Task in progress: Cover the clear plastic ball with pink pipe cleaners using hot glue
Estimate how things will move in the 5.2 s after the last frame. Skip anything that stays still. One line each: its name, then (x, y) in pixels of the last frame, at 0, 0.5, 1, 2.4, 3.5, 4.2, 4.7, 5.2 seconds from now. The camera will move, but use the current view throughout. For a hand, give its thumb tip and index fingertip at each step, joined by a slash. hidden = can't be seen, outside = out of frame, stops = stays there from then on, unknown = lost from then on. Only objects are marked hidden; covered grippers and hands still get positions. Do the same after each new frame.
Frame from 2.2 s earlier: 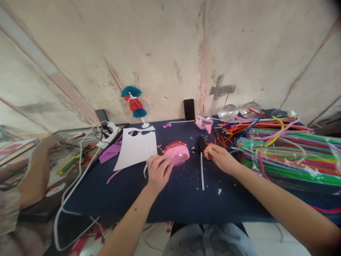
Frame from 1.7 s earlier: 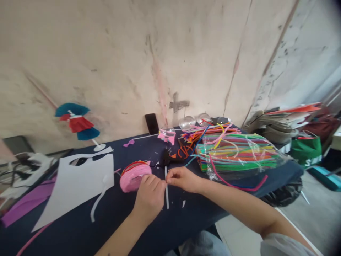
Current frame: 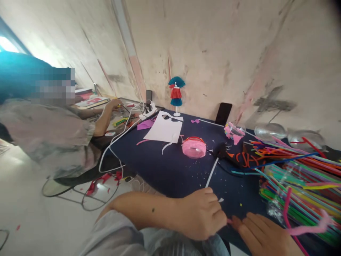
long pink pipe cleaner: (288, 231) (196, 189) (202, 199) (212, 195) (220, 205) (198, 179) (198, 185) (249, 196)
left hand: (221, 222)/(213, 219) (152, 176)/(151, 186) (163, 182)/(160, 189) (175, 170)/(170, 177) (189, 188)/(186, 190) (173, 163)/(168, 170) (166, 166)/(159, 173) (188, 183)/(181, 187)
right hand: (254, 235)/(231, 226) (251, 211)/(237, 209) unknown

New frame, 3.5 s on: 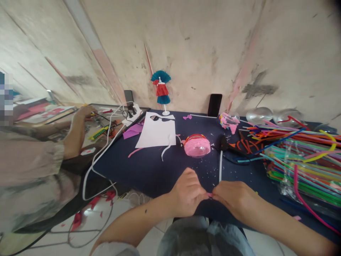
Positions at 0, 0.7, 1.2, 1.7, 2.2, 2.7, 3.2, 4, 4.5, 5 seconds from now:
long pink pipe cleaner: (245, 203) (212, 180) (211, 186) (261, 181) (264, 180) (269, 184) (276, 190) (258, 182) (305, 142) (296, 152)
left hand: (210, 195)/(206, 197) (182, 170)/(178, 179) (174, 176)/(168, 186) (205, 189)/(198, 194) (193, 151)/(192, 147) (241, 182)/(239, 177) (252, 188)/(243, 187) (235, 181)/(222, 188) (218, 172)/(218, 178) (202, 155)/(204, 159)
right hand: (214, 196)/(218, 203) (248, 187)/(249, 194) (270, 194)/(270, 200) (332, 189)/(333, 196) (302, 162)/(296, 162) (267, 181)/(271, 186) (272, 186)/(275, 195) (292, 187)/(293, 195) (334, 152)/(324, 153) (299, 144)/(290, 140)

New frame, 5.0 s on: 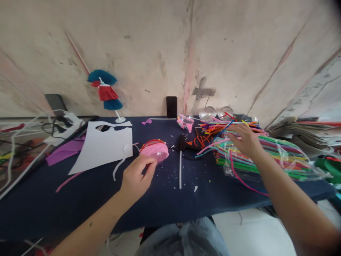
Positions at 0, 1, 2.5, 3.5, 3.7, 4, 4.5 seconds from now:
long pink pipe cleaner: (229, 139) (221, 141) stops
black hot glue gun with glue stick: (181, 143) (192, 136) (178, 163) stops
left hand: (153, 164)/(156, 167) (184, 163)/(185, 152) (163, 158)/(154, 143) stops
right hand: (229, 133)/(224, 132) (192, 147)/(192, 142) (177, 168)/(178, 166) (175, 166)/(179, 168) stops

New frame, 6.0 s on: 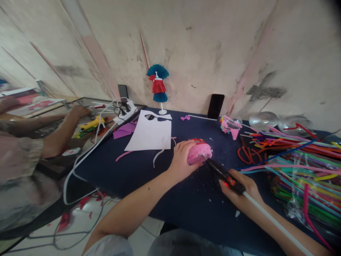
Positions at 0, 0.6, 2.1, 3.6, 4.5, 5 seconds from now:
long pink pipe cleaner: (288, 166) (288, 166) (288, 166) (291, 174) (247, 166) (247, 165)
black hot glue gun with glue stick: (228, 178) (236, 170) (229, 176) (217, 160) hidden hidden
right hand: (221, 179)/(228, 186) (228, 173)/(229, 169) (223, 178)/(228, 182) (243, 163)/(239, 163) (206, 155)/(203, 158) (206, 155)/(203, 159)

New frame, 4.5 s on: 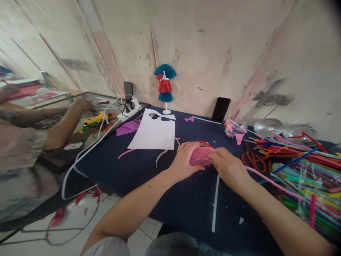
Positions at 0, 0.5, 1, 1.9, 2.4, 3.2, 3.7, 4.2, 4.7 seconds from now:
long pink pipe cleaner: (257, 173) (256, 172) (257, 172) (258, 182) (255, 189) (256, 190) (256, 186) stops
left hand: (204, 170)/(203, 145) (204, 170)/(203, 147) (201, 160)/(203, 147) (200, 158)/(201, 147) stops
right hand: (212, 158)/(208, 162) (212, 159)/(208, 162) (212, 159)/(208, 162) (213, 158)/(215, 164) (212, 157)/(215, 165) (212, 157)/(216, 166) (211, 158)/(212, 163) (211, 158)/(212, 161) (213, 162)/(206, 161)

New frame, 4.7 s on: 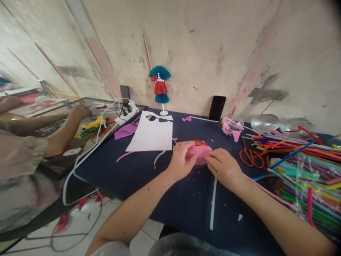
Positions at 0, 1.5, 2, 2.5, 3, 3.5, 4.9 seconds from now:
long pink pipe cleaner: (253, 182) (255, 174) (263, 178) (263, 178) (261, 180) hidden (240, 145)
left hand: (196, 155)/(196, 146) (190, 151)/(194, 144) (179, 146)/(179, 138) (195, 156)/(187, 140) (198, 172)/(199, 144) (197, 168)/(195, 142) (197, 160)/(186, 137)
right hand: (209, 160)/(203, 160) (222, 151)/(214, 150) (238, 144)/(230, 140) (246, 142)/(242, 135) (236, 144)/(234, 137) (222, 149)/(218, 149) (216, 153)/(212, 152)

